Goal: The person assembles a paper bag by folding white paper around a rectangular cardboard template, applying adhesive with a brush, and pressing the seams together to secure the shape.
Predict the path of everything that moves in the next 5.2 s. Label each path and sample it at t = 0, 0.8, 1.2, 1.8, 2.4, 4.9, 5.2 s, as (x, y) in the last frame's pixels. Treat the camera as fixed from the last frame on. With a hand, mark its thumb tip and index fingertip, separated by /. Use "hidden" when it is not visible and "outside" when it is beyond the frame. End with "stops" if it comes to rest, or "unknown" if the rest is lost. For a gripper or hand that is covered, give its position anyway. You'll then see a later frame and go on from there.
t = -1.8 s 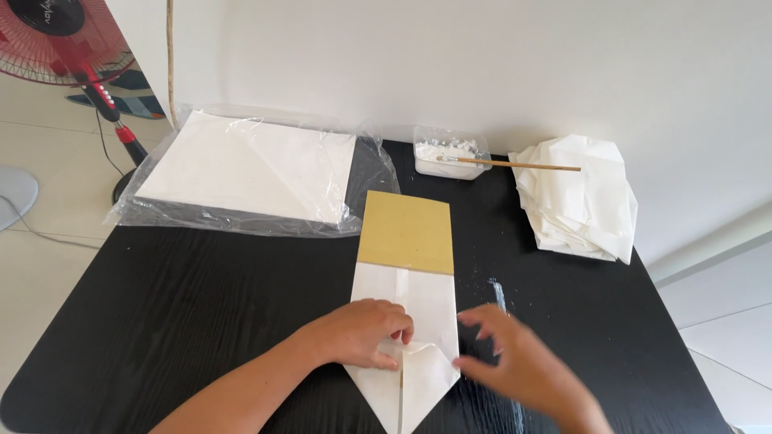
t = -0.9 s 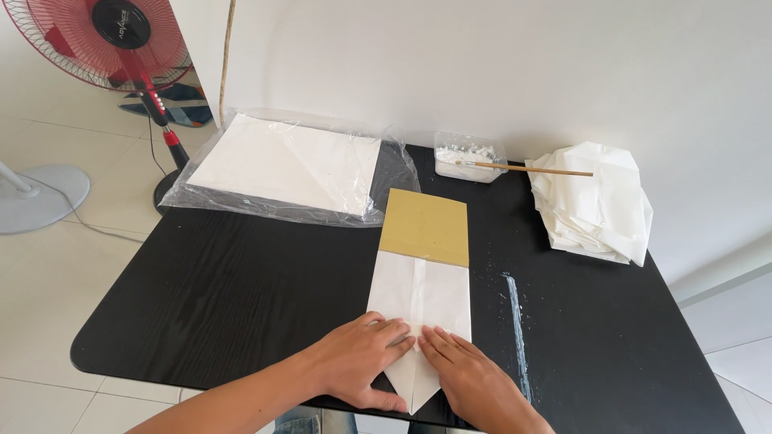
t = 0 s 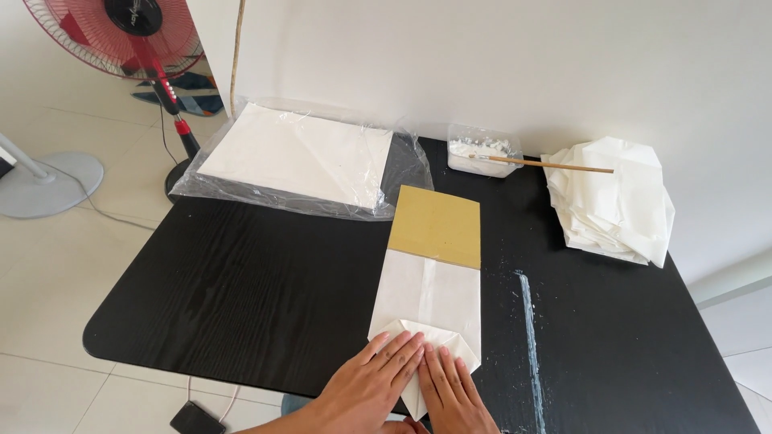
white paper bag around cardboard template: (428, 306) (425, 325) (427, 332) (424, 324) (424, 310) hidden (425, 308)
wooden-handled glue brush: (542, 164) (542, 164) (542, 164) (542, 164) (542, 164) (561, 152) (584, 178)
left hand: (420, 427)/(426, 348) (399, 416)/(411, 395) (396, 425)/(403, 412) (404, 387)/(411, 344) (423, 358)/(412, 284) unknown
right hand: (401, 419)/(415, 357) (432, 429)/(428, 402) (437, 421)/(431, 421) (439, 400)/(449, 379) (429, 361)/(443, 353) (573, 153)/(564, 155) (613, 176)/(597, 181)

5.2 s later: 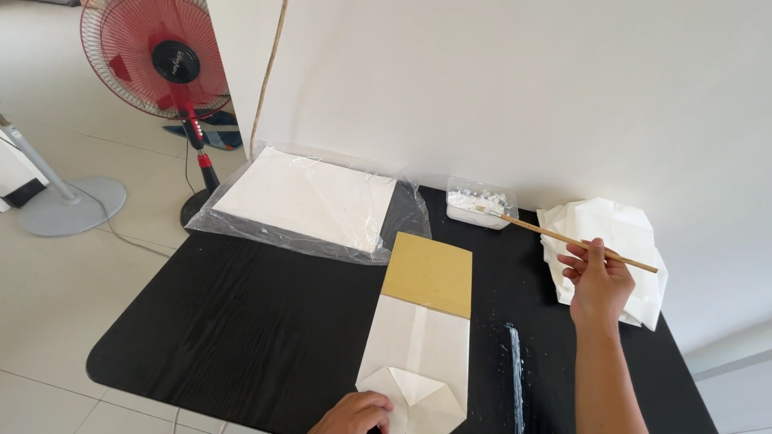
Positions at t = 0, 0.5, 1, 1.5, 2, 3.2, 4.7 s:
wooden-handled glue brush: (569, 240) (544, 229) (539, 214) (556, 304) outside outside outside
left hand: outside/(385, 433) (392, 431)/(385, 432) (393, 422)/(391, 422) outside/(385, 421) outside/(389, 399) outside/(395, 393) outside/(395, 392)
right hand: (598, 239)/(583, 242) (557, 229)/(549, 229) (551, 221)/(546, 218) (613, 302)/(596, 310) outside outside outside

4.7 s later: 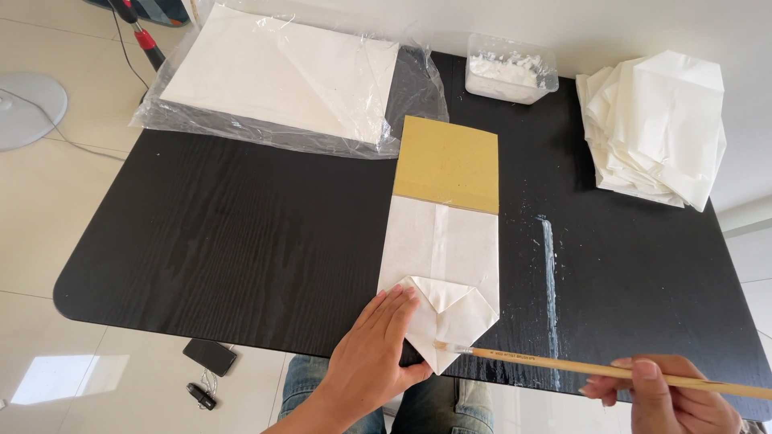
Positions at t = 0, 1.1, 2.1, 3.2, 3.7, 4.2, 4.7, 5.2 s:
wooden-handled glue brush: (607, 371) (615, 393) (598, 370) (599, 345) (604, 355) (569, 339) (561, 332) (615, 351)
right hand: (646, 353)/(623, 365) (644, 387)/(620, 384) (633, 350)/(608, 359) (639, 330)/(612, 339) (629, 327)/(606, 348) (592, 319)/(572, 336) (584, 314)/(565, 333) (638, 325)/(616, 345)

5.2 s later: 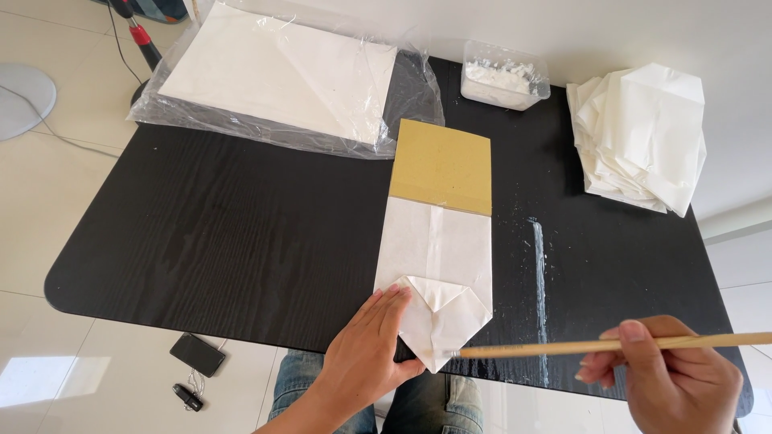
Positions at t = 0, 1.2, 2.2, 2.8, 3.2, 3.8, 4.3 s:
wooden-handled glue brush: (603, 346) (611, 353) (613, 366) (622, 356) (599, 355) (615, 357) (612, 357)
right hand: (624, 321)/(604, 340) (649, 328)/(624, 346) (654, 356)/(625, 364) (660, 346)/(633, 354) (648, 356)/(621, 352) (652, 354)/(627, 355) (648, 354)/(625, 357)

